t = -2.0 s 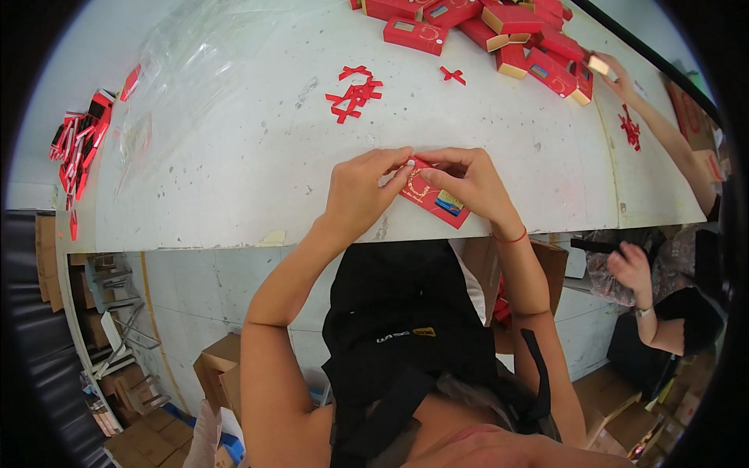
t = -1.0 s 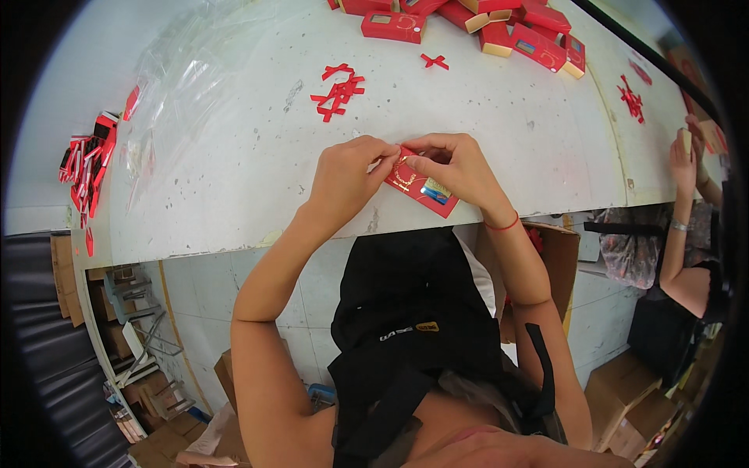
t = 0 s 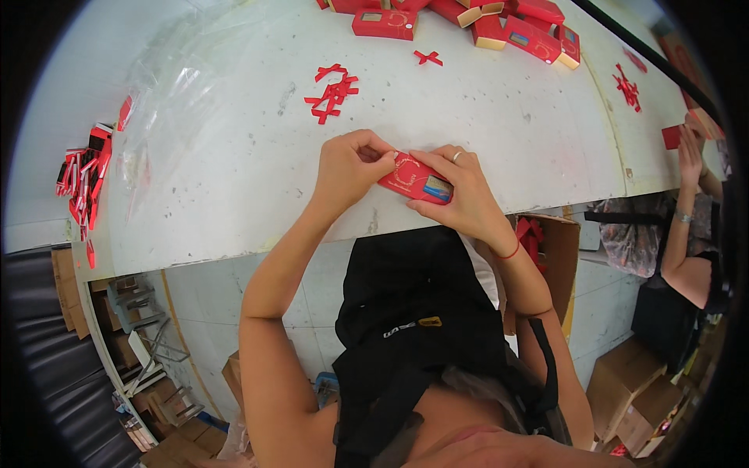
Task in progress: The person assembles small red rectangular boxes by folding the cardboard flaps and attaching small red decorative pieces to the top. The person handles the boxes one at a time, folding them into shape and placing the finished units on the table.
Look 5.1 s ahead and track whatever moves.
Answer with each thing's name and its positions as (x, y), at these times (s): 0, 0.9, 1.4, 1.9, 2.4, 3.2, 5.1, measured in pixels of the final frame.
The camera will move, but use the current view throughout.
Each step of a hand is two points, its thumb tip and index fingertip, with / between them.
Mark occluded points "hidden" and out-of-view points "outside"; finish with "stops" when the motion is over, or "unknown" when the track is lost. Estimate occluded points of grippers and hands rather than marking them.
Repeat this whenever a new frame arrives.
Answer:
red window box: (417, 179) (418, 180) (420, 173) (392, 168) (392, 168) (419, 178) hidden
small red ribbon bow: (325, 113) (325, 113) (331, 118) (365, 142) (384, 147) (393, 171) hidden
left hand: (390, 156)/(389, 155) (342, 211)/(344, 208) (329, 128)/(334, 115) (360, 140)/(356, 141) (371, 156)/(367, 152) (385, 171)/(380, 173) (385, 174)/(383, 165)
right hand: (415, 204)/(415, 156) (427, 206)/(416, 160) (433, 184)/(434, 138) (375, 162)/(376, 136) (393, 149)/(388, 145) (400, 164)/(395, 166) (427, 203)/(416, 159)

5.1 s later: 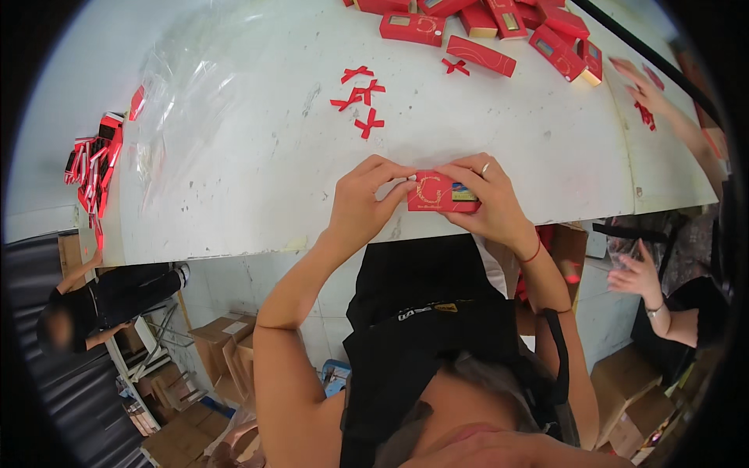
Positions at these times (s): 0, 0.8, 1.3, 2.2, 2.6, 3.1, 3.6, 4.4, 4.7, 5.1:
red window box: (442, 192) (437, 196) (437, 188) (435, 194) (427, 199) (427, 199) (441, 196) (433, 196) (437, 195) (581, 269)
red window box: (481, 56) (481, 56) (481, 56) (481, 56) (481, 56) (481, 56) (481, 56) (481, 56) (481, 56) (487, 74)
small red ribbon bow: (369, 124) (369, 124) (369, 124) (365, 120) (382, 154) (399, 179) (411, 182) (411, 178) (417, 180) (569, 252)
left hand: (410, 182)/(409, 173) (399, 180)/(401, 176) (406, 170)/(397, 168) (357, 126)/(355, 122) (403, 154)/(381, 139) (390, 178)/(384, 167) (405, 183)/(403, 181) (407, 178)/(403, 182) (413, 178)/(408, 179) (477, 93)/(485, 64)
right hand: (448, 211)/(441, 170) (436, 212)/(436, 174) (433, 205)/(434, 168) (436, 213)/(435, 171) (415, 169)/(410, 149) (409, 175)/(407, 164) (423, 174)/(429, 172) (420, 176)/(423, 166) (439, 216)/(435, 173) (574, 272)/(592, 235)

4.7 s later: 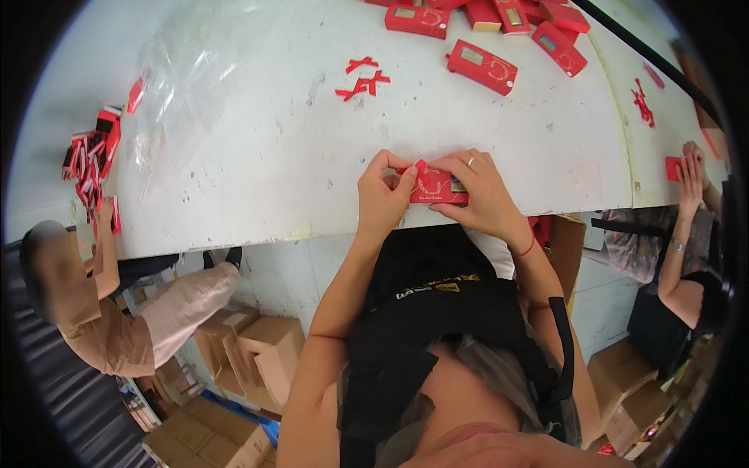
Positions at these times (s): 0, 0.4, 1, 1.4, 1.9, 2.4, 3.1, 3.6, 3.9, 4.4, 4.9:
red window box: (438, 185) (578, 256) hidden hidden hidden hidden hidden hidden hidden hidden hidden
red window box: (482, 67) (485, 68) (447, 147) (437, 176) (442, 178) (443, 177) (440, 175) (440, 182) (442, 190) stops
small red ribbon bow: (418, 171) (568, 240) hidden hidden hidden hidden hidden hidden hidden hidden hidden
small red ribbon bow: hidden hidden (466, 103) (466, 103) (466, 103) (466, 103) (466, 103) (466, 103) (466, 101) (423, 168) (415, 168)
left hand: (414, 169)/(409, 170) (476, 86)/(483, 57) (429, 134)/(412, 113) (403, 161)/(398, 153) (405, 163)/(405, 156) (413, 159)/(412, 154) (412, 160)/(411, 155) (363, 209)/(361, 211) (364, 211)/(363, 200) (422, 183)/(403, 149) (409, 168)/(405, 169)
right hand: (440, 206)/(436, 164) (571, 260)/(589, 223) (443, 172)/(456, 118) (438, 196)/(434, 150) (437, 192)/(439, 155) (442, 186)/(441, 151) (438, 189)/(445, 150) (449, 180)/(456, 164) (466, 112)/(479, 112) (441, 163)/(440, 162) (432, 161)/(429, 158)

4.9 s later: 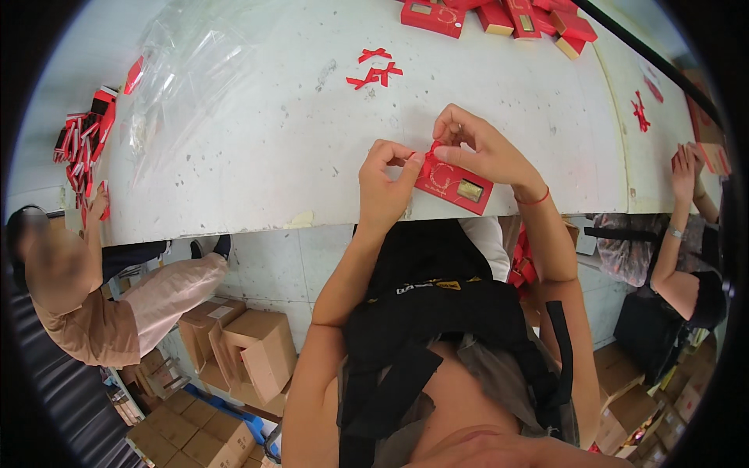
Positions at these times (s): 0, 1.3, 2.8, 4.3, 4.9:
red window box: (453, 184) (551, 249) hidden hidden hidden
red window box: (522, 18) (522, 18) (472, 178) (462, 172) (460, 171)
small red ribbon bow: (427, 159) (549, 224) hidden hidden hidden
left hand: (420, 159)/(415, 160) (526, 87)/(515, 55) (451, 159)/(448, 150) (434, 150)/(438, 145) (433, 149)/(431, 146)
right hand: (445, 153)/(442, 150) (542, 266)/(560, 229) (468, 199)/(473, 158) (453, 189)/(484, 157) (455, 189)/(485, 157)

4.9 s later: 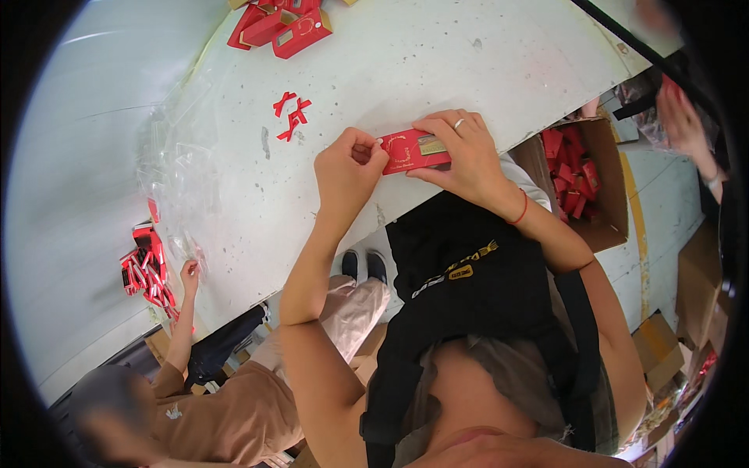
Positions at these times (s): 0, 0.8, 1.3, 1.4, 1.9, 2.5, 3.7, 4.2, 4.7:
red window box: (414, 150) (415, 150) (414, 149) (415, 148) (415, 149) (414, 150) (396, 161) (412, 154) (412, 158)
small red ribbon bow: (288, 132) (288, 132) (288, 132) (288, 132) (288, 132) (288, 132) (383, 170) (389, 152) (392, 154)
left hand: (376, 148)/(372, 146) (378, 141)/(375, 141) (376, 143)/(374, 141) (377, 144)/(375, 141) (377, 142)/(371, 142) (351, 219)/(347, 223) (364, 181)/(373, 171) (384, 151)/(383, 164) (390, 154)/(384, 166)
right hand: (418, 170)/(420, 126) (419, 171)/(419, 126) (418, 169)/(420, 125) (418, 169)/(420, 125) (416, 169)/(419, 128) (420, 171)/(419, 128) (389, 171)/(386, 164) (390, 143)/(395, 138) (392, 145)/(401, 139)

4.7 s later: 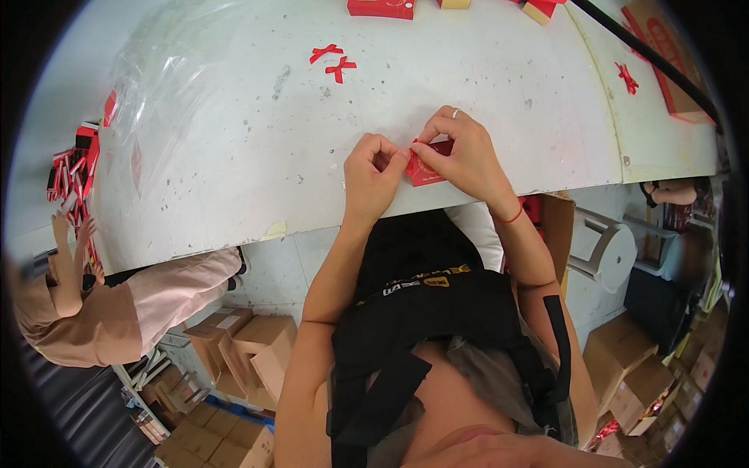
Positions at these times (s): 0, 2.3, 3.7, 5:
red window box: (454, 4) (419, 149) (414, 136) (417, 163)
left hand: (406, 152)/(395, 161) (410, 158)/(405, 161) (391, 117)/(390, 114) (370, 145)/(366, 145)
right hand: (420, 145)/(429, 144) (427, 157)/(425, 117) (420, 144)/(420, 123) (419, 169)/(416, 145)

